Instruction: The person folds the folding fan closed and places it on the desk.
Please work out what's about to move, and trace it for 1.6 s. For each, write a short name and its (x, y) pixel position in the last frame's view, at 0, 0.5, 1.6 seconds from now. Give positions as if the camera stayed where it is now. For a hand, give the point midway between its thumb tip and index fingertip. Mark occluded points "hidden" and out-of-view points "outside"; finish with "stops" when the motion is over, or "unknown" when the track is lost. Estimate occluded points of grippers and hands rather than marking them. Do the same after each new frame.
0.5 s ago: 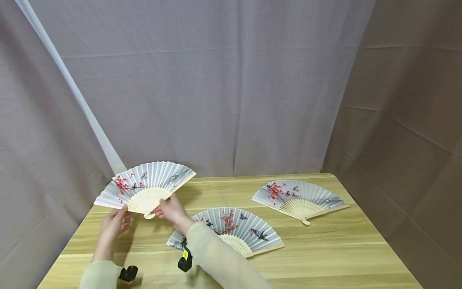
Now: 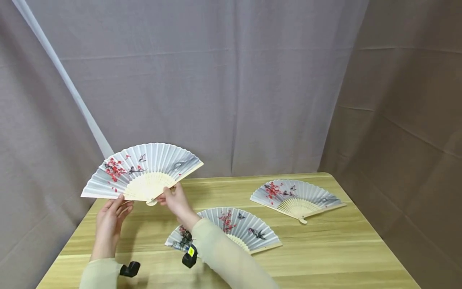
grey folding fan with red blossoms: (147, 172) (157, 159) (158, 160)
left hand: (134, 195) (142, 189) (143, 187)
right hand: (174, 187) (187, 177) (187, 175)

